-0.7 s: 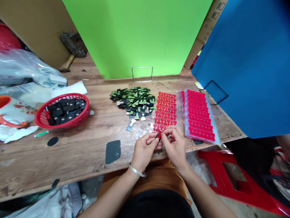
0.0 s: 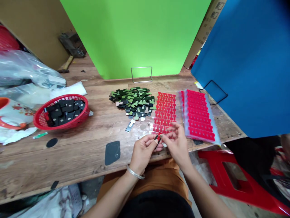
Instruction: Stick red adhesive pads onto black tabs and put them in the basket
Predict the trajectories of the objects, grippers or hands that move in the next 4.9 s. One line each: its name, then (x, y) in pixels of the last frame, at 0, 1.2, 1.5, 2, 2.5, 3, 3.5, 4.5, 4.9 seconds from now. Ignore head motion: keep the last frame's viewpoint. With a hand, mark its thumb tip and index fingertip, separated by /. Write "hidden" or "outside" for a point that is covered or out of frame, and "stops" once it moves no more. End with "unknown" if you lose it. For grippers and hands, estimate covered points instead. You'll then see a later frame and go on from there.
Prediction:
black tab: (130, 126) (130, 126) (130, 126) (130, 126) (130, 126) (130, 126) (131, 125) (147, 140) (147, 140)
red adhesive pad: hidden hidden hidden hidden hidden (163, 137) (154, 139) (151, 141) (151, 141)
right hand: (163, 135)/(167, 127) (179, 135)/(176, 136) (167, 136)/(165, 137) (156, 134)/(154, 134) (154, 134)/(154, 137) (163, 135)/(164, 134) (156, 141)/(157, 140) (152, 142)/(153, 140) (152, 143)/(153, 140)

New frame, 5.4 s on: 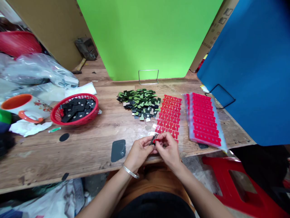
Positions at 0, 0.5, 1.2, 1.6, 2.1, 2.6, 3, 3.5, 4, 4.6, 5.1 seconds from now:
red adhesive pad: (157, 141) (158, 140) (157, 138) (157, 138) (157, 138) (156, 135) (155, 136) (151, 137) hidden hidden hidden
black tab: hidden hidden hidden hidden hidden hidden hidden hidden hidden (140, 121) (148, 138)
left hand: (159, 147)/(160, 137) (157, 141)/(159, 137) (159, 141)/(161, 137) (158, 142)/(160, 137) (158, 142)/(159, 135) (156, 142)/(157, 137) (156, 142)/(157, 137) (150, 141)/(152, 137) (110, 123)/(109, 116) (133, 133)/(132, 126) (149, 140)/(150, 135)
right hand: (158, 142)/(159, 140) (157, 141)/(159, 140) (163, 137)/(161, 138) (163, 136)/(161, 138) (159, 136)/(161, 136) (155, 137)/(157, 135) (157, 134)/(158, 137) (159, 133)/(155, 138) (151, 130)/(148, 131) (148, 118)/(146, 121) (155, 138)/(153, 136)

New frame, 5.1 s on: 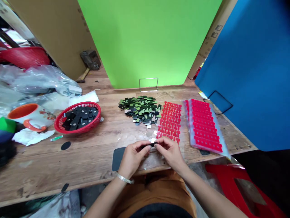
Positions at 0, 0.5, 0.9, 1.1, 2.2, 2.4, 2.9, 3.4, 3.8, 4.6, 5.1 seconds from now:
black tab: (150, 145) (151, 145) (154, 150) (158, 158) (170, 139) (170, 138) (169, 139) (159, 149) stops
red adhesive pad: hidden hidden hidden hidden (178, 149) (178, 148) (186, 150) (163, 149) stops
left hand: (151, 147)/(152, 142) (154, 149)/(154, 144) (156, 153)/(156, 149) (156, 160)/(159, 156) (172, 140)/(172, 140) (172, 140)/(172, 139) (173, 140)/(172, 141) (165, 155)/(165, 147) (164, 155)/(166, 147) (164, 154)/(165, 146) (164, 151)/(164, 146)
right hand: (157, 145)/(155, 143) (161, 161)/(154, 155) (163, 154)/(162, 157) (168, 157)/(166, 159) (181, 148)/(179, 150) (182, 148)/(180, 148) (188, 151)/(190, 150) (164, 150)/(166, 149) (164, 151)/(165, 150) (164, 151)/(164, 150) (164, 152)/(163, 151)

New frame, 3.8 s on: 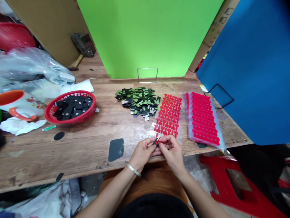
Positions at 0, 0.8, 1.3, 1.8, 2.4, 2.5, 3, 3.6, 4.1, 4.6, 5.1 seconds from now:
black tab: hidden hidden hidden hidden hidden hidden hidden hidden (122, 103) (148, 134) (139, 137)
left hand: (160, 147)/(163, 139) (161, 146)/(162, 139) (161, 143)/(161, 138) (162, 143)/(162, 139) (160, 143)/(162, 140) (160, 143)/(162, 141) (159, 144)/(160, 144) (114, 102)/(113, 100) (123, 105)/(121, 104) (145, 136)/(145, 132) (138, 138)/(140, 138)
right hand: (161, 143)/(162, 142) (161, 143)/(161, 142) (161, 144)/(160, 143) (164, 139)/(163, 141) (162, 139)/(166, 133) (162, 139)/(165, 133) (159, 140)/(160, 146) (167, 138)/(166, 137) (165, 140)/(162, 139) (151, 138)/(150, 137) (151, 144)/(145, 133)

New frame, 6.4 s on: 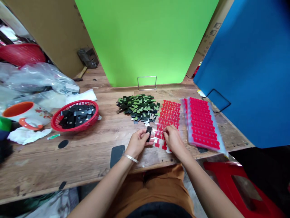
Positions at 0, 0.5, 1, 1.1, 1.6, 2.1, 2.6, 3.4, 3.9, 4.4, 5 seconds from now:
black tab: (149, 133) (156, 128) (157, 128) (157, 128) (155, 140) (153, 144) (153, 145) (154, 144) (153, 145) (152, 145) hidden
red adhesive pad: hidden hidden (163, 135) (164, 137) (160, 141) (156, 145) (156, 145) (155, 144) (155, 145) (155, 141) hidden
left hand: (152, 133)/(150, 133) (159, 130)/(158, 131) (158, 130)/(157, 131) (158, 130)/(157, 130) (158, 144)/(158, 138) (157, 152)/(158, 143) (157, 151)/(158, 142) (157, 147)/(157, 142) (158, 147)/(157, 142) (156, 146)/(157, 140) (92, 117)/(90, 110)
right hand: (166, 133)/(164, 134) (166, 134)/(164, 134) (167, 135)/(165, 136) (167, 135)/(167, 136) (161, 142)/(163, 141) (157, 147)/(157, 145) (156, 146)/(157, 145) (159, 144)/(157, 144) (158, 142)/(157, 143) (155, 141)/(156, 138) (161, 138)/(159, 141)

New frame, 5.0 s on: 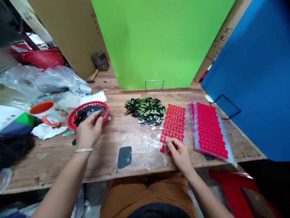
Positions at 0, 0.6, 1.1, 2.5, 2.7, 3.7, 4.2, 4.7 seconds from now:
black tab: hidden (138, 115) (141, 129) (157, 128) (156, 126) (156, 126) (158, 135) (158, 136)
left hand: (105, 118)/(103, 111) (143, 116)/(139, 114) (142, 131)/(141, 130) (158, 129)/(156, 130) (159, 129)/(158, 129) (157, 130)/(158, 129) (161, 141)/(159, 134) (162, 141)/(160, 134)
right hand: (168, 142)/(166, 145) (170, 145)/(166, 144) (161, 139)/(158, 135) (165, 135)/(164, 136) (164, 135)/(163, 135) (168, 137)/(170, 138) (160, 139)/(162, 138) (161, 139)/(163, 138)

